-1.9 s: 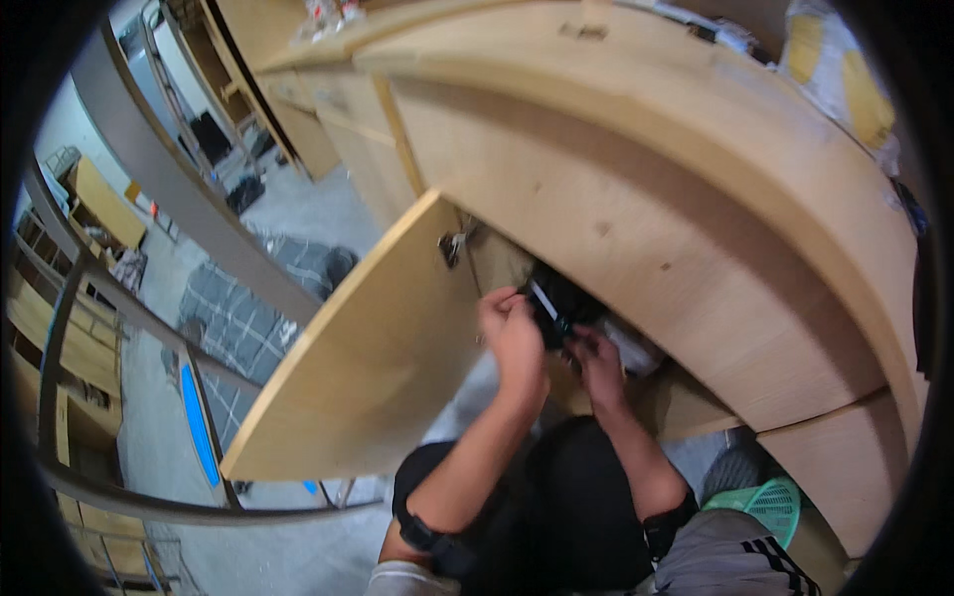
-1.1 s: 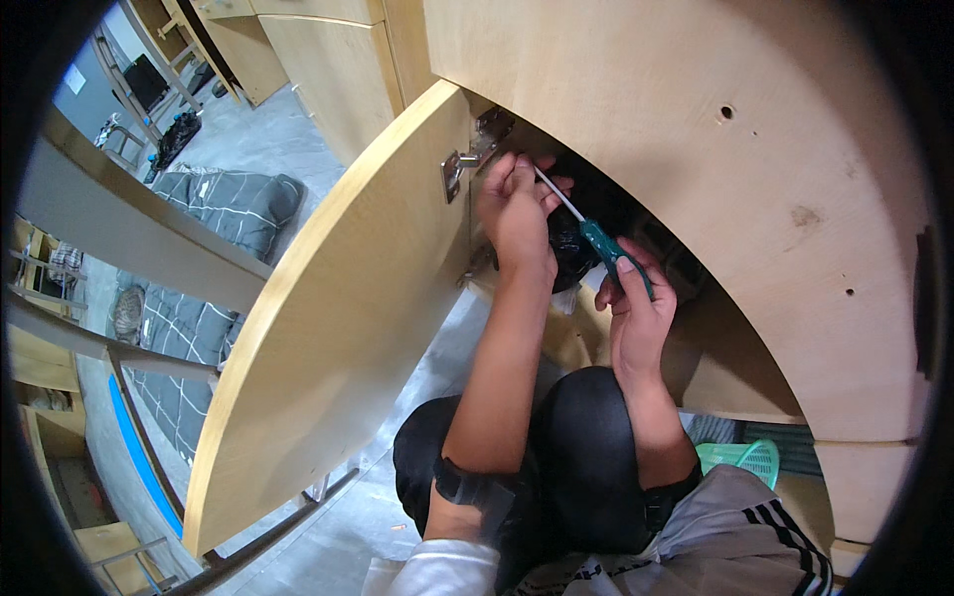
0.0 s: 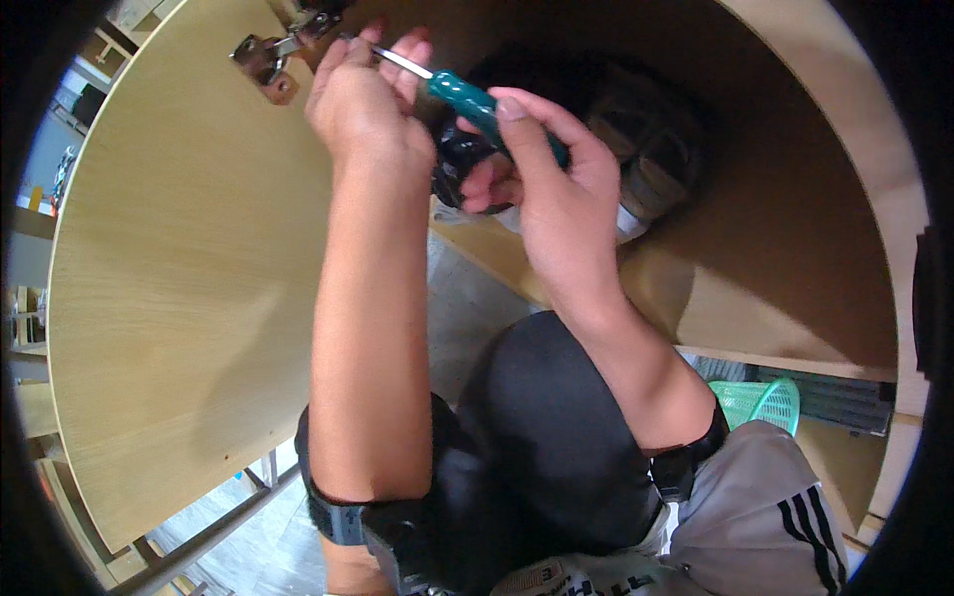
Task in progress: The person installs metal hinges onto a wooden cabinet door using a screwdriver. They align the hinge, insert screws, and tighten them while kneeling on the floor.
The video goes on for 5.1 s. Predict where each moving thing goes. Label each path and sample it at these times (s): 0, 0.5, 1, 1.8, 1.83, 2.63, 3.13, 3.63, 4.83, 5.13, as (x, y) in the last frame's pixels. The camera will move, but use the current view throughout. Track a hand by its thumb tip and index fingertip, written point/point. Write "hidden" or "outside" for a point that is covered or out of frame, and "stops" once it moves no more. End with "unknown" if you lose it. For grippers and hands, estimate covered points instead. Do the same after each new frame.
green-handled screwdriver: (458, 94) (445, 133) (467, 255) (459, 224) (459, 222) (449, 218) (450, 217) (460, 220) stops
left hand: (351, 44)/(355, 38) (373, 89)/(372, 80) (424, 218)/(432, 215) (411, 196)/(424, 190) (414, 195)/(426, 189) (413, 184)/(419, 180) (413, 186)/(420, 182) (415, 182)/(424, 177) (406, 184)/(421, 180) (403, 184)/(420, 182)
right hand: (506, 106)/(489, 101) (483, 168)/(484, 151) (482, 281)/(482, 274) (465, 241)/(462, 237) (466, 240)/(463, 235) (458, 235)/(454, 230) (456, 235)/(453, 220) (469, 221)/(464, 225) (483, 220)/(476, 228) (487, 221)/(478, 225)

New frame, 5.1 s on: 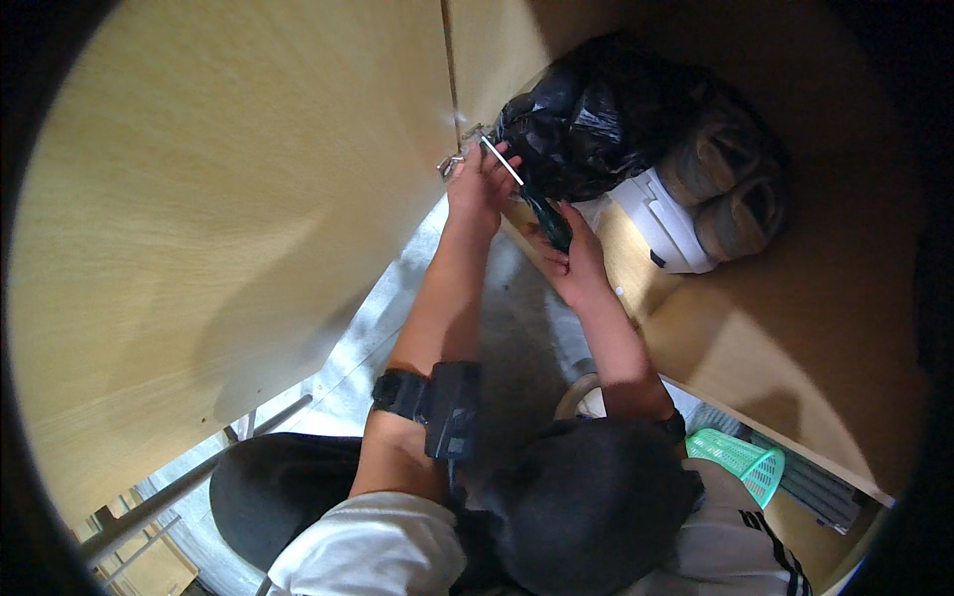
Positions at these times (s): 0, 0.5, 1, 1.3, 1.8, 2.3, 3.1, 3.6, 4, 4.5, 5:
left hand: (472, 141)/(489, 145) (491, 142)/(498, 140) (493, 145)/(497, 139) (496, 146)/(499, 138) (492, 146)/(496, 137) (491, 144)/(497, 135) (488, 145)/(496, 134) (491, 145)/(499, 135) (472, 136)/(493, 130) (483, 160)/(482, 150) (494, 157)/(474, 136)

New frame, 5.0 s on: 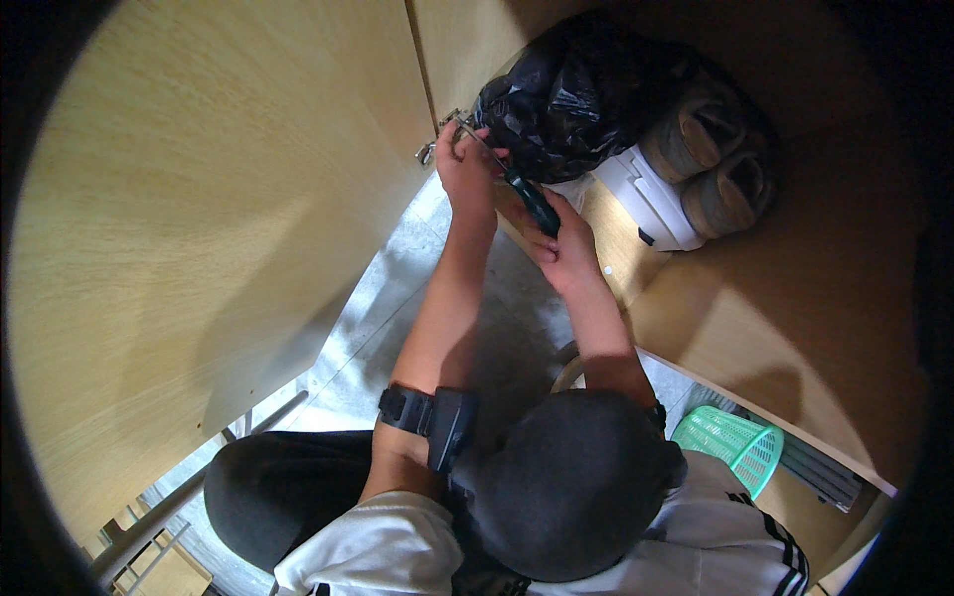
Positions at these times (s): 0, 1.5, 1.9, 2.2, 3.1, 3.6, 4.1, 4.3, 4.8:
green-handled screwdriver: (513, 179) (512, 179) (515, 177) (512, 176) (555, 195) (507, 182) stops
left hand: (474, 142)/(453, 122) (474, 136)/(456, 122) (476, 135)/(457, 121) (477, 135)/(458, 120) (460, 131)/(469, 133) (453, 135)/(464, 128) (458, 135)/(467, 131) (457, 133)/(468, 131) (443, 134)/(462, 133)
right hand: (537, 204)/(534, 188) (531, 204)/(529, 188) (532, 201)/(535, 180) (530, 210)/(532, 189) (575, 232)/(573, 198) (525, 217)/(528, 190) (521, 211)/(522, 190) (521, 209)/(513, 199) (540, 193)/(517, 189)

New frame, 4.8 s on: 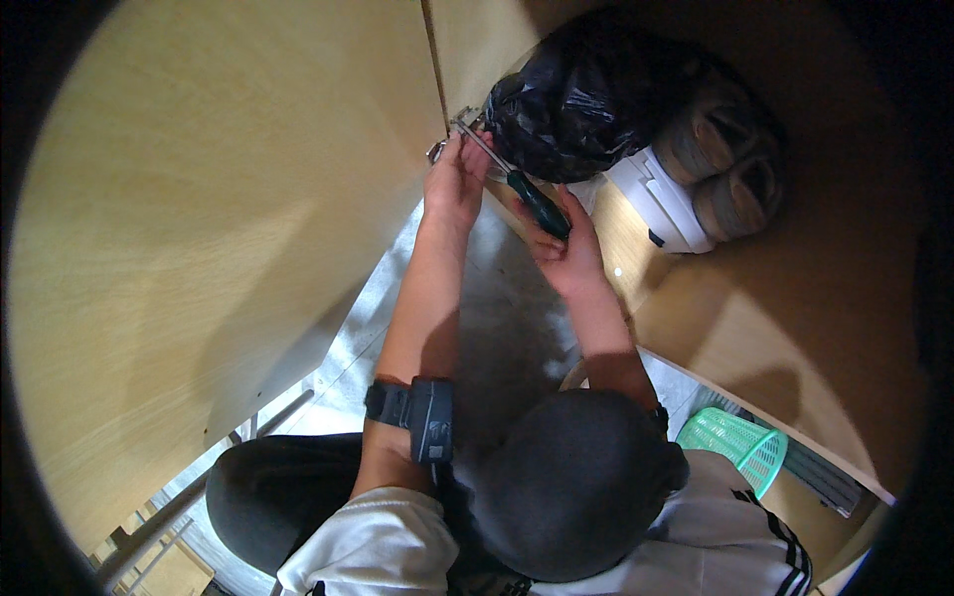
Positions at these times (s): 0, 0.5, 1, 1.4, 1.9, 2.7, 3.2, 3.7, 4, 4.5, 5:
right hand: (551, 193)/(528, 189) (544, 201)/(517, 199) (538, 202)/(518, 208) (545, 201)/(525, 206) (554, 197)/(535, 196) (542, 199)/(538, 197) (537, 202)/(536, 196) (540, 199)/(532, 197) (548, 202)/(528, 202) (549, 201)/(530, 200) (552, 201)/(534, 196)

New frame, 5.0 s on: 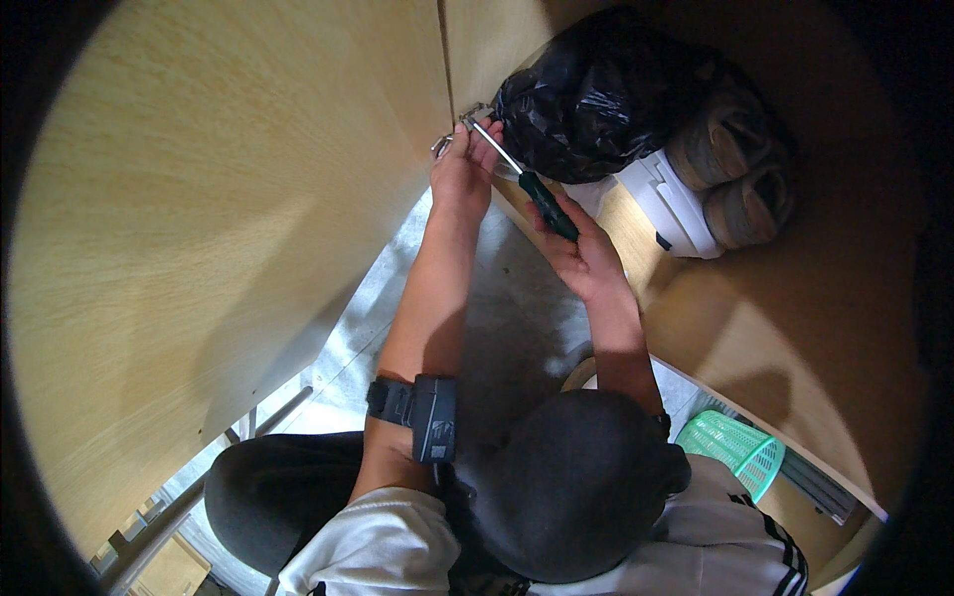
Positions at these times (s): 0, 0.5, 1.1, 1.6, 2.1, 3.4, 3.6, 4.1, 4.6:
right hand: (561, 200)/(542, 195) (556, 203)/(541, 200) (558, 195)/(547, 193) (554, 197)/(545, 195) (543, 205)/(547, 188) (563, 197)/(544, 195) (562, 197)/(545, 193) (555, 197)/(550, 185) (577, 193)/(565, 184)

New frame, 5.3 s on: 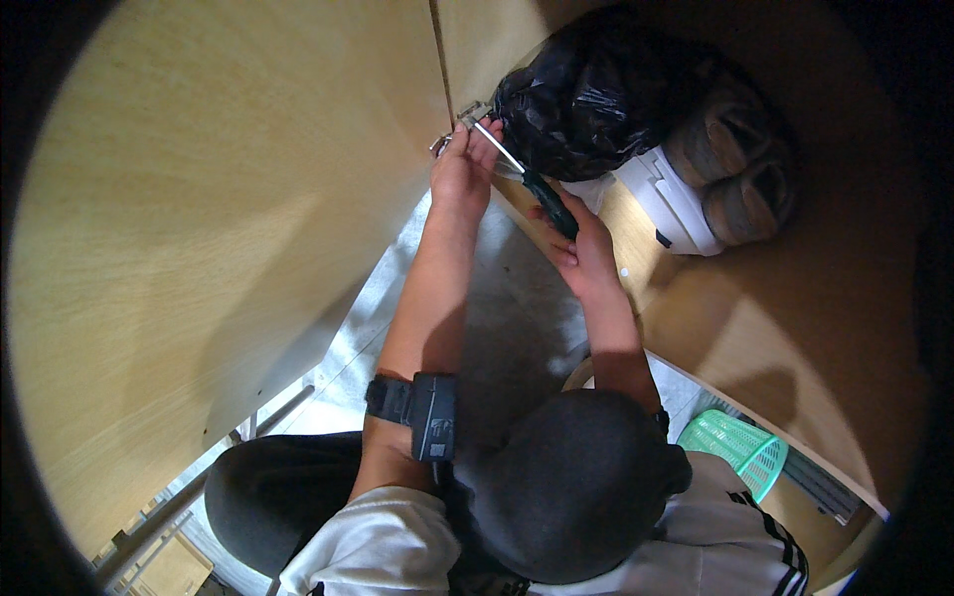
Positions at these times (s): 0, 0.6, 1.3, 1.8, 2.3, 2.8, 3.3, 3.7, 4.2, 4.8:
green-handled screwdriver: (531, 179) (530, 177) (537, 179) (556, 209) (614, 290) (622, 231) (626, 242) (648, 309) (676, 405) outside
metal cabinet hinge: (459, 125) (462, 127) (470, 132) (477, 144) (474, 169) (471, 207) (479, 212) (476, 258) (445, 340) outside
left hand: (457, 123)/(478, 120) (460, 125)/(481, 123) (470, 130)/(489, 126) (475, 143)/(495, 138) (473, 170)/(489, 165) (472, 209)/(487, 201) (479, 214)/(496, 208) (470, 256)/(484, 255) (438, 339)/(467, 339) outside
right hand: (559, 202)/(548, 186) (546, 208)/(550, 186) (555, 209)/(556, 187) (576, 235)/(577, 217) (588, 289)/(588, 280) (601, 240)/(613, 240) (603, 243)/(602, 251) (617, 325)/(624, 341) (643, 424)/(652, 448) unknown

